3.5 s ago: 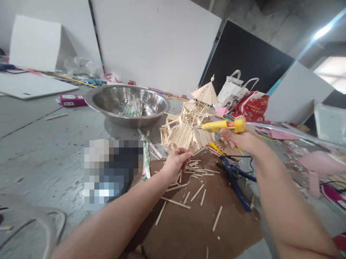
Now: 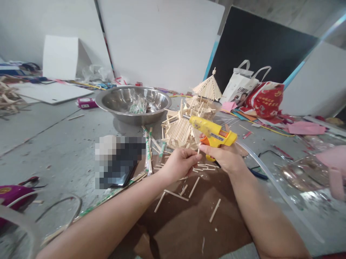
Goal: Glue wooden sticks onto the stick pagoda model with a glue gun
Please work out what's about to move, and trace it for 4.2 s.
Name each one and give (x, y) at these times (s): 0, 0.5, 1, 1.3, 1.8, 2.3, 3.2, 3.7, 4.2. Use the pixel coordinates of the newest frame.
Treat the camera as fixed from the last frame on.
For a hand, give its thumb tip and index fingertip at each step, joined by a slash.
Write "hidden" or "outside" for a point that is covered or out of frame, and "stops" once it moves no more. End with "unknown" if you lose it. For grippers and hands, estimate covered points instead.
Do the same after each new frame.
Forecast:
yellow hot glue gun: (212, 132) (218, 127) (217, 128) (218, 128) (218, 127) (220, 126) (241, 120) (236, 122) (234, 122)
short wooden stick: (198, 152) (196, 145) (190, 139) (189, 138) (189, 139) (189, 139) hidden hidden hidden
left hand: (204, 157)/(197, 167) (197, 153)/(196, 160) (189, 144)/(191, 149) (187, 144)/(190, 148) (188, 145)/(190, 147) (189, 146)/(190, 149) (193, 171)/(194, 174) (195, 159)/(197, 164) (196, 156)/(198, 159)
right hand: (200, 146)/(201, 140) (204, 141)/(207, 134) (205, 140)/(208, 134) (205, 140)/(208, 134) (206, 140)/(209, 134) (209, 137)/(210, 133) (227, 129)/(228, 129) (222, 131)/(225, 131) (221, 133)/(222, 133)

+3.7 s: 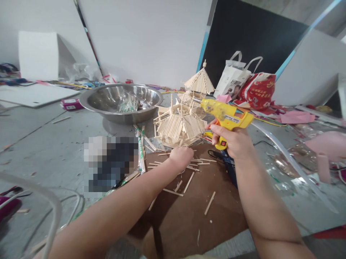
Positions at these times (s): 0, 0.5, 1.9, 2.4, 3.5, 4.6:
yellow hot glue gun: (225, 115) (224, 116) (217, 116) (217, 117) hidden (196, 113)
short wooden stick: hidden hidden (193, 136) (182, 136) stops
left hand: (189, 155)/(192, 160) (190, 152)/(192, 155) (194, 143)/(193, 149) (183, 142)/(186, 145) (181, 141)/(184, 144) (182, 143)/(186, 146)
right hand: (212, 126)/(215, 125) (210, 127)/(212, 127) (201, 129)/(206, 122) (202, 130)/(206, 124) unknown

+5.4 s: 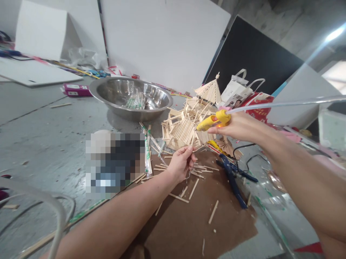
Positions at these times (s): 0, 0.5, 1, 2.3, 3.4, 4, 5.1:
yellow hot glue gun: (215, 121) (213, 125) hidden (215, 122) (213, 122) (214, 121) (248, 126)

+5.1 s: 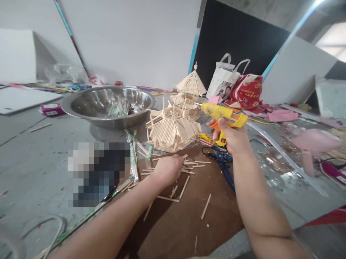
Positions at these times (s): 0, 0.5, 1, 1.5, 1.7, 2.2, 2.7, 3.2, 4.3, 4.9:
yellow hot glue gun: (224, 117) (227, 117) (225, 118) (226, 118) (224, 119) (221, 120) (204, 128) (205, 125) stops
short wooden stick: hidden hidden hidden hidden hidden (199, 157) (190, 152) (188, 147) (175, 140) (176, 140)
left hand: (182, 165)/(181, 167) (171, 170)/(170, 175) (218, 226)/(224, 203) (189, 171)/(187, 173) (195, 169)/(193, 167) (194, 163)/(193, 168) (190, 155)/(187, 161) (185, 153)/(184, 160) (174, 145)/(176, 150) (176, 147)/(176, 149)
right hand: (220, 118)/(215, 119) (224, 121)/(218, 123) (222, 123)/(216, 128) (221, 123)/(217, 127) (220, 124)/(215, 125) (214, 127)/(211, 129) (192, 142)/(193, 135) (192, 139)/(196, 131) stops

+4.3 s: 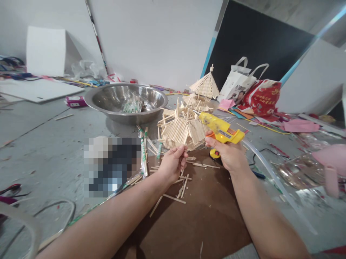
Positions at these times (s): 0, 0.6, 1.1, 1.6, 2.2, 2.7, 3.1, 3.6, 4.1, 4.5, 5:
yellow hot glue gun: (221, 128) (221, 128) (232, 125) (234, 125) (229, 126) (228, 126) (227, 126) (230, 125) (219, 123) (204, 122) (202, 117)
short wooden stick: (186, 140) (187, 140) (196, 140) hidden hidden hidden hidden hidden hidden hidden hidden
short wooden stick: hidden hidden hidden hidden hidden hidden hidden (194, 150) (186, 143) (190, 143) (189, 143)
left hand: (185, 145)/(187, 150) (187, 146)/(186, 149) (190, 151)/(189, 154) (179, 169)/(179, 172) (178, 158)/(175, 159) (179, 157)/(177, 157) (176, 158)/(176, 161) (191, 156)/(190, 155) (185, 147)/(183, 152) (188, 147)/(186, 152) (190, 149)/(188, 155)
right hand: (207, 138)/(209, 135) (207, 139)/(210, 135) (216, 135)/(219, 131) (218, 135)/(221, 131) (214, 137)/(217, 133) (213, 137)/(216, 134) (213, 137)/(216, 134) (216, 136)/(218, 133) (218, 134)/(220, 129) (195, 138)/(195, 133) (194, 131)/(195, 128)

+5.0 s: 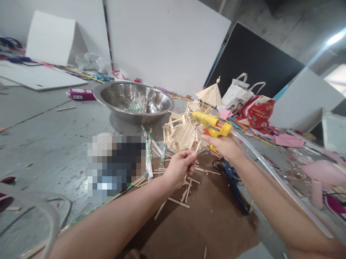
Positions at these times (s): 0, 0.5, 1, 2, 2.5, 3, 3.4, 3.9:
yellow hot glue gun: (212, 124) (221, 125) (224, 128) (221, 132) (218, 131) (217, 131) (217, 131) hidden
short wooden stick: (198, 147) (193, 144) (194, 144) (194, 145) (194, 144) (194, 144) (194, 144) (203, 157)
left hand: (198, 153)/(195, 158) (192, 150)/(194, 153) (192, 150)/(194, 153) (193, 151)/(194, 153) (191, 149)/(194, 153) (192, 149)/(194, 153) (192, 149)/(194, 153) (202, 164)/(199, 168)
right hand: (203, 136)/(203, 133) (210, 136)/(211, 132) (217, 140)/(216, 138) (217, 144)/(215, 141) (214, 140)/(214, 139) stops

